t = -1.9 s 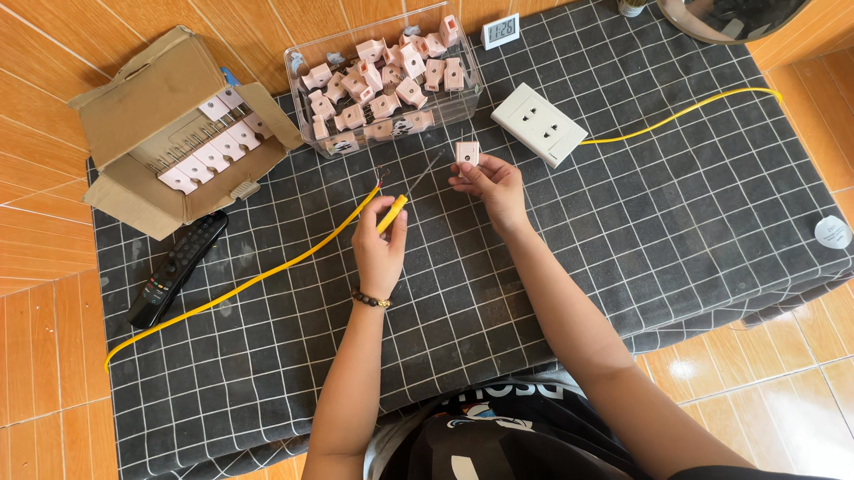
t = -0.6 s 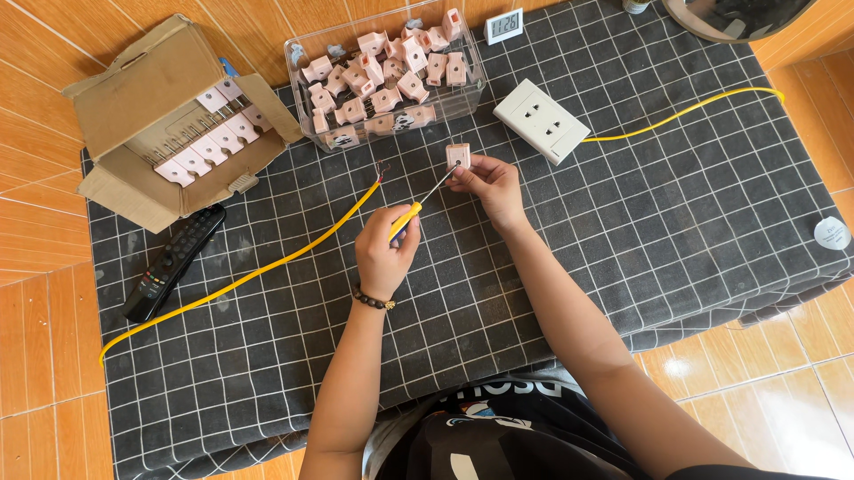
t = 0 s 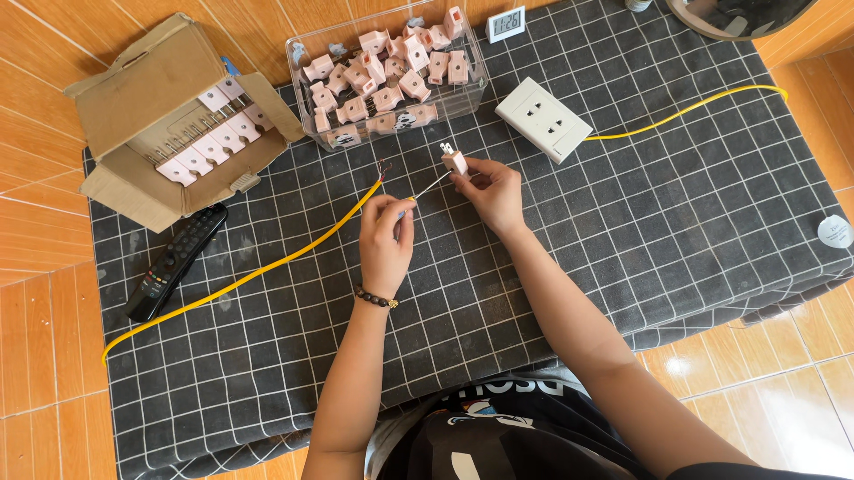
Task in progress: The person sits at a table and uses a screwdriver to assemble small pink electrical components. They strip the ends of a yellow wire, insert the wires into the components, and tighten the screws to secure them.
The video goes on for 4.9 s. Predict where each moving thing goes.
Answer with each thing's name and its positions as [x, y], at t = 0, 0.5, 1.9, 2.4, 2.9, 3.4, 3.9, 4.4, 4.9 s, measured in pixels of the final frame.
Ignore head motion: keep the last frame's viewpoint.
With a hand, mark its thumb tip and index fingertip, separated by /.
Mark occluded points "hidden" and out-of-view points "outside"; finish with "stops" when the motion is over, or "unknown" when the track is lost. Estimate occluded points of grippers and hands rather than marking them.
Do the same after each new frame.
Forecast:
pink electrical plug: [455, 161] [457, 160] [457, 161] [454, 161] [456, 160] [456, 161] [457, 161] [460, 162] [475, 155]
left hand: [411, 209]/[411, 200] [410, 208]/[405, 186] [408, 205]/[403, 185] [404, 205]/[395, 183] [409, 204]/[403, 182] [406, 204]/[399, 183] [412, 209]/[414, 195] stops
right hand: [446, 171]/[455, 153] [449, 171]/[458, 153] [450, 172]/[459, 154] [450, 174]/[458, 155] [448, 174]/[458, 156] [451, 173]/[460, 155] [452, 172]/[462, 154] [456, 172]/[462, 153] [459, 169]/[475, 153]

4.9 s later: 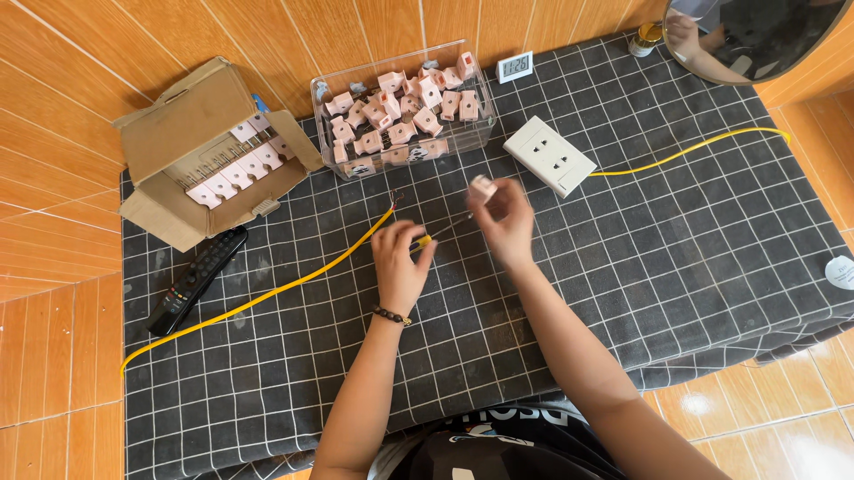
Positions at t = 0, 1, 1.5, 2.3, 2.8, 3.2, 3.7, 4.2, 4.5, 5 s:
pink electrical plug: [482, 188] [224, 150] [231, 137] stops
pink electrical plug: [342, 131] [342, 131] [342, 131] [342, 131] [345, 123] [343, 118] [391, 159] [443, 204] [463, 184] [459, 190]
left hand: [434, 239]/[424, 224] [216, 131]/[212, 124] [229, 125]/[200, 113] [314, 148]/[325, 139] [365, 115]/[366, 117] [354, 104]/[348, 100] [403, 141]/[393, 107] [423, 247]/[422, 217] [417, 243]/[424, 227] [429, 244]/[427, 230]
right hand: [466, 201]/[482, 187] [417, 256]/[412, 252] [415, 256]/[410, 253] [415, 256]/[411, 255] [417, 253]/[413, 253] [417, 251]/[413, 250] [442, 212]/[424, 215] [448, 207]/[442, 197] [470, 189]/[461, 180] [468, 189]/[454, 181]

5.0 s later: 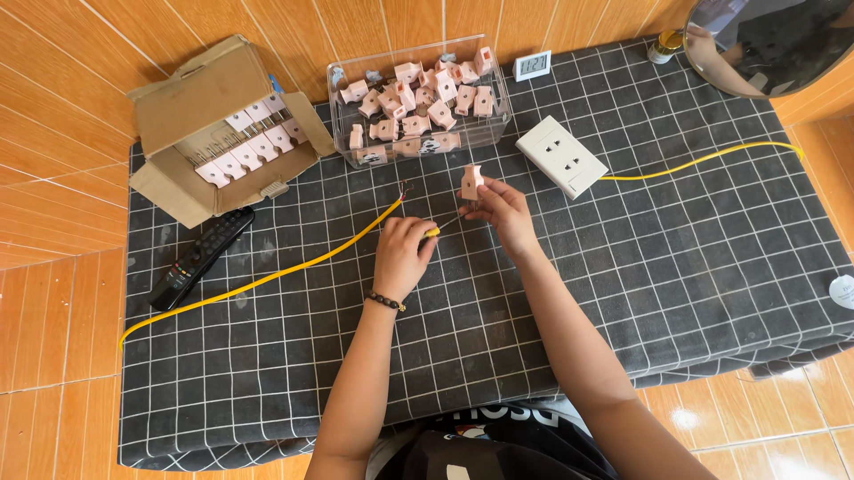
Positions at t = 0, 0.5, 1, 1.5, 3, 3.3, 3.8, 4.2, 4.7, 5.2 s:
yellow-handled screwdriver: [435, 231] [436, 228] [436, 228] [436, 228] [436, 228] [436, 228] [436, 228] [436, 229] [429, 207] [439, 213]
pink electrical plug: [471, 183] [468, 184] [470, 181] [462, 185] [460, 188] [458, 189] [459, 191] [474, 181] [500, 173] [491, 174]
pink electrical plug: [384, 129] [388, 126] [383, 108] [195, 161] [214, 130] stops
left hand: [436, 236]/[435, 222] [403, 110]/[402, 105] [390, 123]/[374, 99] [193, 152]/[187, 134] [224, 138]/[185, 106] [257, 150]/[253, 132] [262, 145]/[264, 125] [431, 238]/[436, 221] [430, 217]/[423, 204] [436, 226]/[435, 210]
right hand: [480, 183]/[466, 174] [475, 184]/[465, 173] [476, 184]/[467, 171] [468, 190]/[459, 179] [464, 193]/[458, 181] [463, 195]/[457, 182] [462, 194]/[456, 181] [484, 181]/[466, 177] [513, 177]/[487, 163] [505, 180]/[480, 168]

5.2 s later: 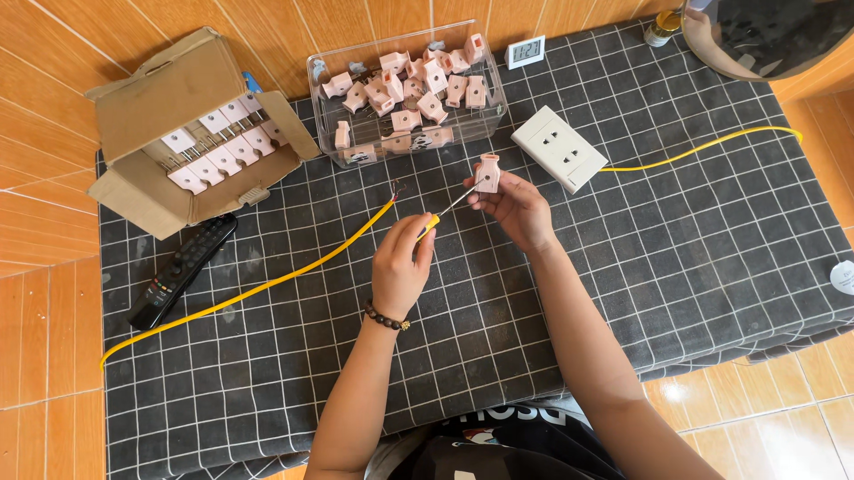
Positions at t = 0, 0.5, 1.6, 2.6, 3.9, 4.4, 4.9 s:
yellow-handled screwdriver: [435, 219] [432, 218] [424, 225] [423, 227] [418, 226] stops
pink electrical plug: [487, 173] [481, 175] [479, 186] stops
left hand: [432, 232]/[430, 215] [428, 230]/[426, 215] [409, 216]/[422, 219] [406, 216]/[421, 217] [417, 221]/[415, 209] [419, 221]/[410, 199] [411, 218]/[412, 207]
right hand: [502, 179]/[475, 166] [494, 183]/[477, 165] [478, 191]/[474, 175] [478, 197]/[476, 174] [471, 199]/[472, 173] stops

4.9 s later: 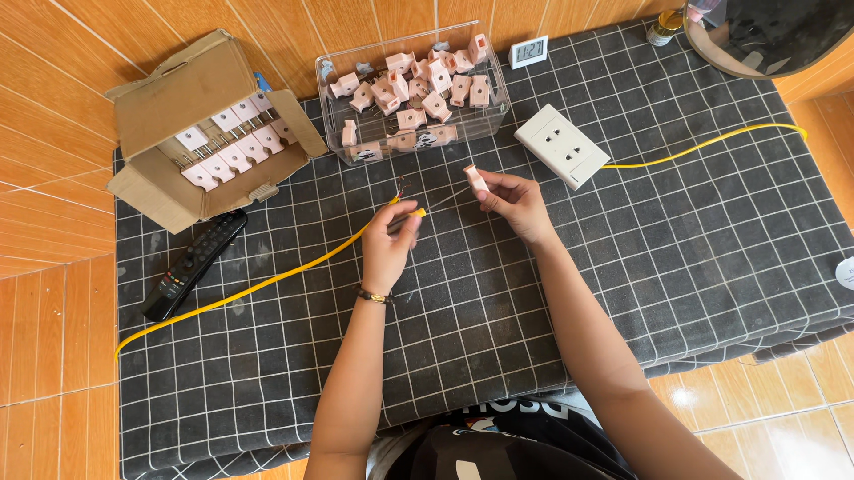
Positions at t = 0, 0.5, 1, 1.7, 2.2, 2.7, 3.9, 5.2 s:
pink electrical plug: [476, 181] [475, 180] [476, 181] [477, 177] [484, 172] [478, 177] [457, 178] [459, 173]
left hand: [415, 210]/[416, 200] [413, 208]/[420, 207] [409, 205]/[422, 215] [428, 213]/[424, 200] [428, 213]/[432, 210] [427, 211]/[431, 210] [408, 202]/[412, 202] [408, 203]/[413, 203]

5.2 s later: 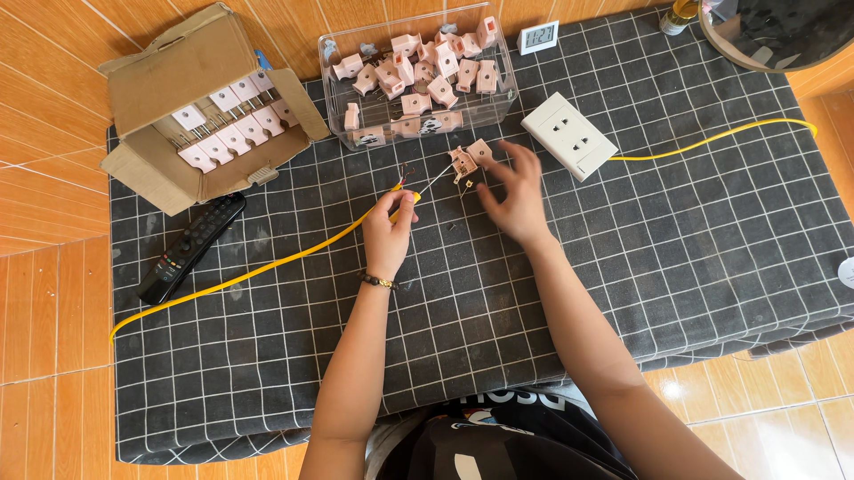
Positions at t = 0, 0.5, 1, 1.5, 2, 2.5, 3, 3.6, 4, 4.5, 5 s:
yellow-handled screwdriver: [416, 196] [416, 196] [416, 197] [417, 196] [416, 196] [432, 207] [429, 206] [428, 203] [428, 205] [427, 210] [416, 207]
pink electrical plug: [463, 161] [465, 166] [466, 171] [476, 169] [503, 163] stops
metal plug prong: [467, 187] [466, 192] [459, 188] [480, 171] [502, 155] [485, 186] [484, 183] [483, 181] [484, 182] [482, 184] [476, 177]
left hand: [411, 191]/[415, 191] [411, 191]/[415, 191] [411, 192]/[416, 191] [411, 192]/[415, 192] [409, 193]/[413, 193] [433, 213]/[432, 201] [429, 211]/[431, 196] [419, 201]/[423, 194] [421, 201]/[428, 199] [423, 198]/[426, 197] [399, 187]/[411, 199]
right hand: [477, 183]/[477, 156] [466, 189]/[456, 174] [462, 187]/[459, 177] [479, 182]/[479, 179] [506, 159]/[507, 157] [494, 167]/[488, 167] [487, 172]/[485, 170] [480, 171]/[480, 168] stops

